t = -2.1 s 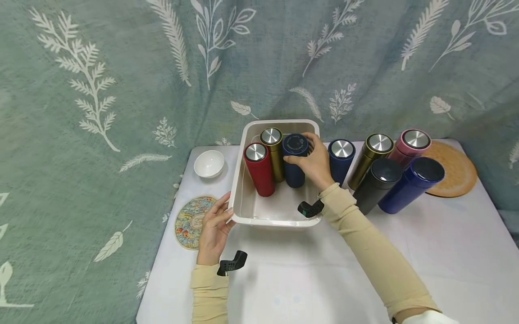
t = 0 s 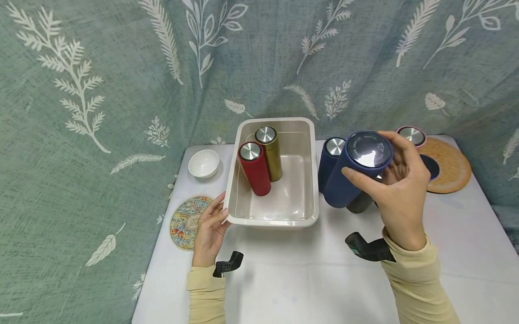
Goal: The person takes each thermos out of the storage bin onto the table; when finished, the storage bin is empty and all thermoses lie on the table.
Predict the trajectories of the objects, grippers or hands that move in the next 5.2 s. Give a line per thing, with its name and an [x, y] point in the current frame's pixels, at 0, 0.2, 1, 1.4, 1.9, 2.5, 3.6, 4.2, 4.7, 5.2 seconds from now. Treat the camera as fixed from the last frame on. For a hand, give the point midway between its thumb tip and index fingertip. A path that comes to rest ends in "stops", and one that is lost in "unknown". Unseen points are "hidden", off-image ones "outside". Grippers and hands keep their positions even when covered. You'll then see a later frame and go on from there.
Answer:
navy thermos with dark printed lid: [354, 172] [354, 179] [339, 188] [336, 190] [333, 190] [333, 190] [336, 183] stops
right hand: [350, 154] [350, 159] [331, 173] [327, 176] [323, 176] [324, 176] [283, 150] [269, 142] [265, 137] [259, 138]

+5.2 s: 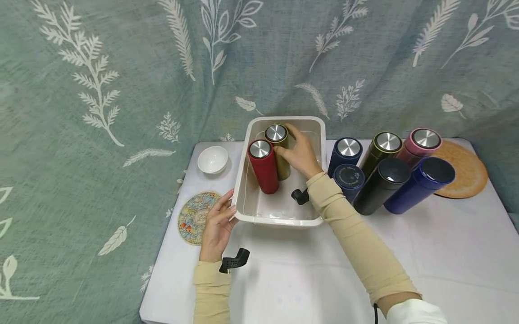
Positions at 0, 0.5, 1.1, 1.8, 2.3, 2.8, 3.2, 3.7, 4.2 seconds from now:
gold thermos: [279, 152] [279, 153] [281, 153] [286, 156] [287, 162] [290, 156] [302, 164] [332, 179] [356, 198]
right hand: [269, 136] [269, 137] [269, 137] [273, 144] [273, 145] [275, 138] [287, 143] [323, 165] [352, 186]

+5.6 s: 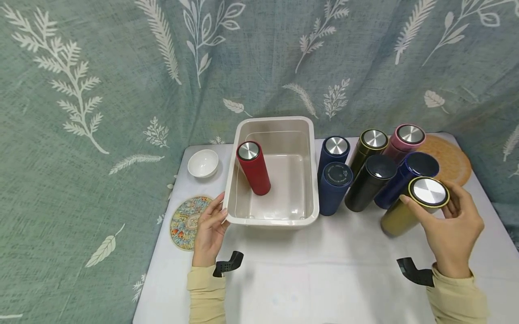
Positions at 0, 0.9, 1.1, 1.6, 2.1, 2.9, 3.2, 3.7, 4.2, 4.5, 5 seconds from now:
right hand: [410, 190] [425, 189] [428, 190] [426, 189] [426, 190] [403, 170] [363, 160] [291, 152] [267, 137] [259, 137] [248, 149]

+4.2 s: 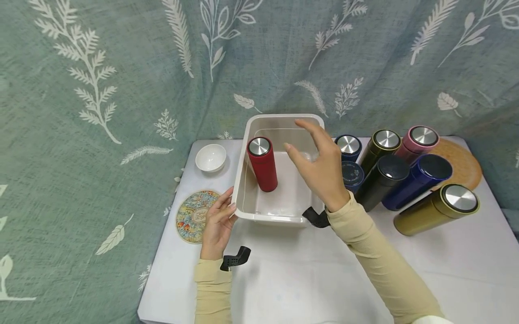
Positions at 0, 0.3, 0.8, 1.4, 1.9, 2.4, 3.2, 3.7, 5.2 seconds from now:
red thermos: [264, 164] [264, 164] [264, 164] [264, 164] [264, 164] [263, 165] [263, 166] [266, 167] [277, 164]
right hand: [282, 133] [273, 133] [260, 145] [256, 146] [252, 149] [248, 150] [248, 153] [251, 156] [262, 156]

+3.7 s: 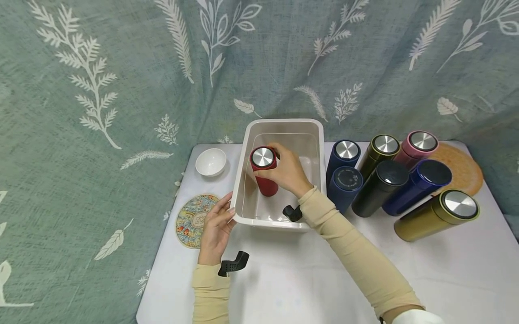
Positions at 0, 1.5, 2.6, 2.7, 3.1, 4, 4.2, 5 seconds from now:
red thermos: [265, 171] [276, 169] [345, 207] [355, 210] [390, 219] [392, 218] [390, 221] hidden
right hand: [250, 161] [260, 161] [343, 199] [354, 202] [390, 208] stops

